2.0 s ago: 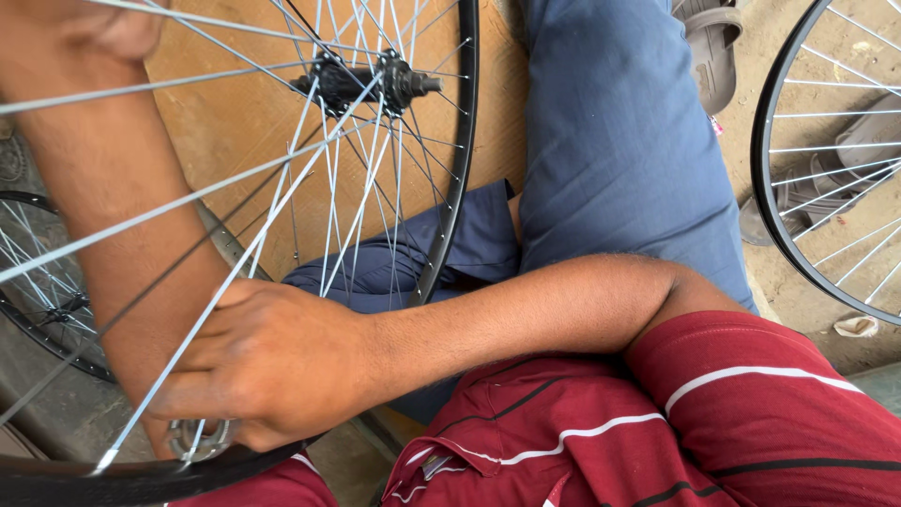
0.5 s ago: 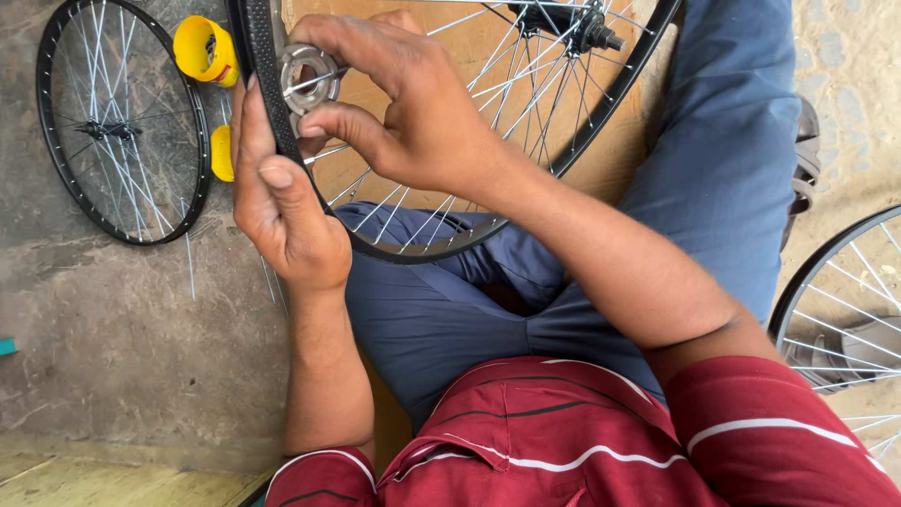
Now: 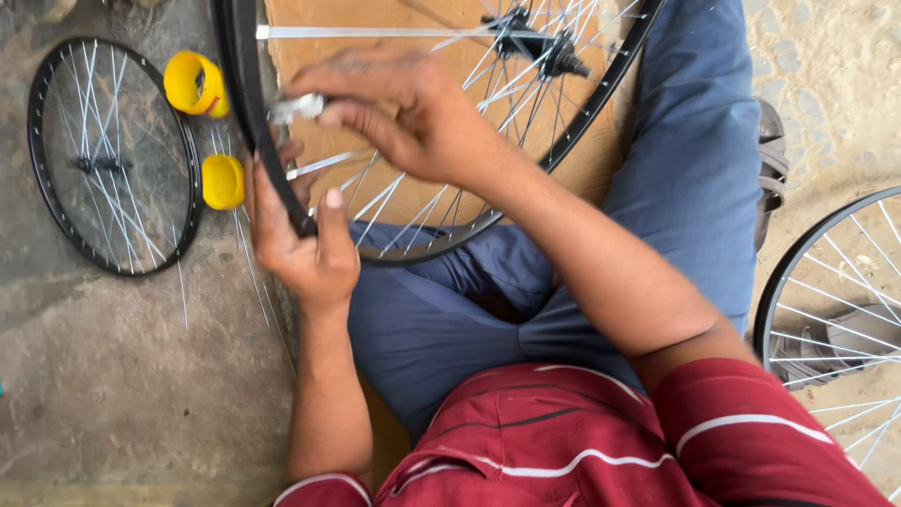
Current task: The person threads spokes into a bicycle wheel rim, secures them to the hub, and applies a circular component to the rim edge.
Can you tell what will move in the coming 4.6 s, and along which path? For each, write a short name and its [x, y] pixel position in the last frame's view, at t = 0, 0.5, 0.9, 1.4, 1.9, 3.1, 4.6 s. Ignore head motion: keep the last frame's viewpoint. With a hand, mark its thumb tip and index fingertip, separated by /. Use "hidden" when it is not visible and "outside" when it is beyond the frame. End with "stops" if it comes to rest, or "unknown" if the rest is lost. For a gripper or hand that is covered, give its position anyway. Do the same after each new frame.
black-rimmed spoked bicycle wheel: [528, 45] [529, 36] [541, 46] [555, 58] [546, 74] [536, 75] [578, 59]
round silver spoke wrench: [296, 108] [395, 114] [371, 122] [392, 127] [379, 135] [393, 108] [375, 102]
left hand: [330, 189]/[262, 136] [325, 176]/[298, 111] [337, 172]/[333, 108] [346, 172]/[344, 115] [335, 168]/[339, 120] [342, 158]/[350, 102] [334, 157]/[327, 92]
right hand: [323, 119]/[295, 88] [413, 118]/[399, 99] [381, 151]/[381, 83] [387, 137]/[362, 89] [393, 162]/[382, 99] [397, 145]/[381, 92] [368, 95]/[393, 68]

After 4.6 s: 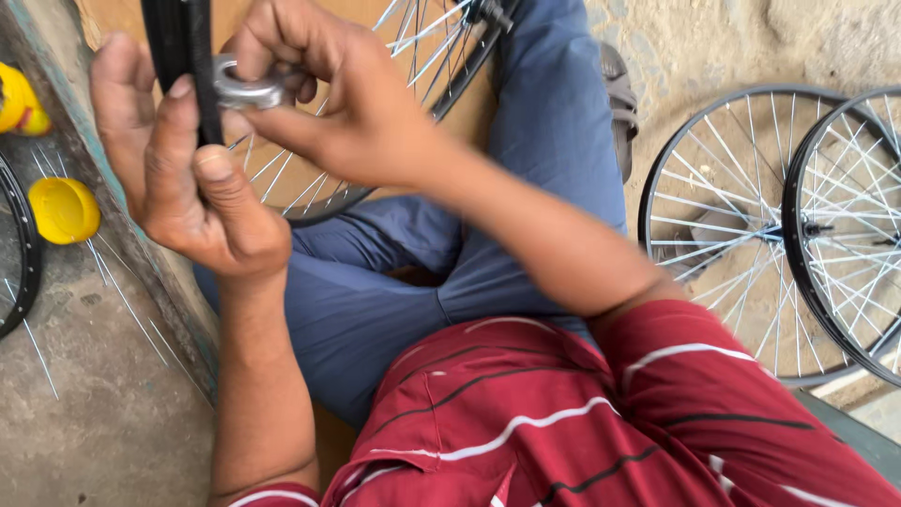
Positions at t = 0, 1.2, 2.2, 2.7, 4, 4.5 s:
black-rimmed spoked bicycle wheel: [458, 14] [460, 4] [449, 14] [446, 18] [432, 40] [448, 37]
round silver spoke wrench: [248, 87] [277, 74] [235, 12] [257, 75] [200, 82] [219, 93]
left hand: [210, 155]/[182, 78] [304, 172]/[225, 129] [255, 163]/[170, 105] [247, 153]/[149, 99] [241, 144]/[139, 97] [247, 149]/[168, 103]
right hand: [237, 80]/[260, 45] [258, 75]/[265, 41] [203, 41]/outside [284, 96]/[278, 55] [209, 112]/[196, 66] [250, 74]/[233, 57]

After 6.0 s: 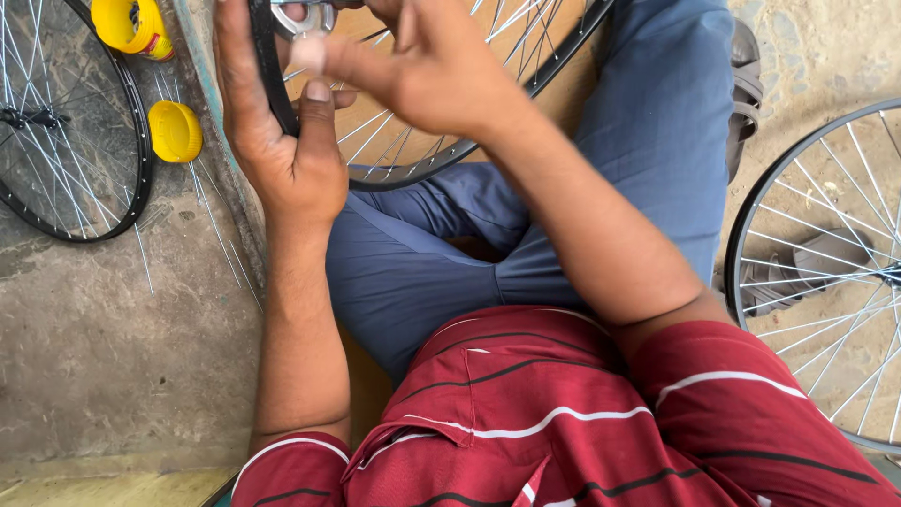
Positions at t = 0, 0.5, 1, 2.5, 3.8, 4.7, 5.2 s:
black-rimmed spoked bicycle wheel: [514, 14] [525, 18] [492, 5] [470, 105] outside [385, 69] outside
round silver spoke wrench: [303, 14] [312, 11] [320, 9] hidden hidden [315, 83] [255, 53]
left hand: [316, 85]/[237, 8] [318, 130]/[254, 27] [304, 112]/[225, 34] [410, 15]/outside [408, 89]/[322, 7] [282, 127]/[249, 36] [201, 104]/[178, 59]

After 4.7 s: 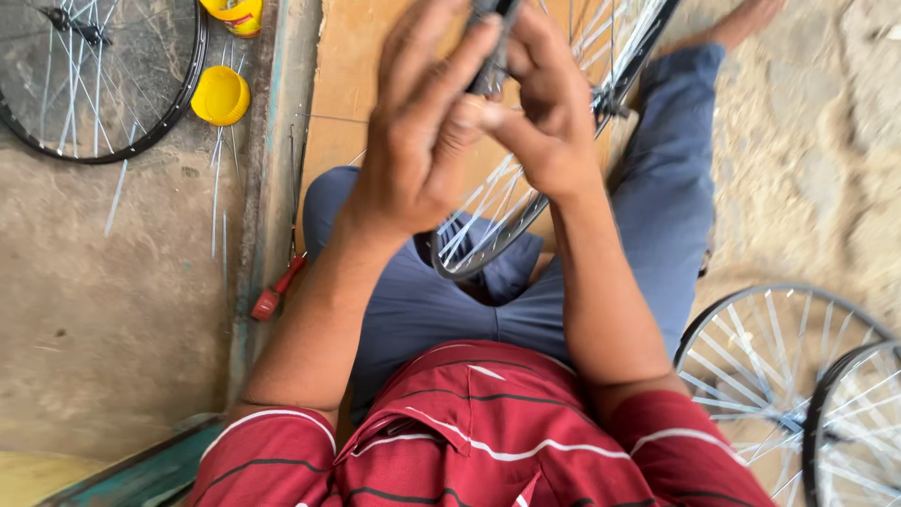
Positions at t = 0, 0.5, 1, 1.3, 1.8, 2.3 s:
black-rimmed spoked bicycle wheel: [563, 92] [631, 63] [629, 80] [631, 74] [644, 68] [631, 73]
round silver spoke wrench: [491, 77] [484, 35] [466, 65] [493, 67] [530, 82] hidden
small silver spoke nipple: hidden hidden hidden [424, 46] [419, 15] [463, 73]
left hand: [476, 94]/[488, 22] [425, 49]/[445, 11] [437, 60]/[445, 45] [431, 52]/[421, 36] [417, 26]/outside [455, 77]/[448, 60]
right hand: [485, 95]/[496, 24] [494, 61]/[483, 7] [475, 77]/[470, 47] [487, 79]/[491, 53] [523, 84]/[542, 76] unknown

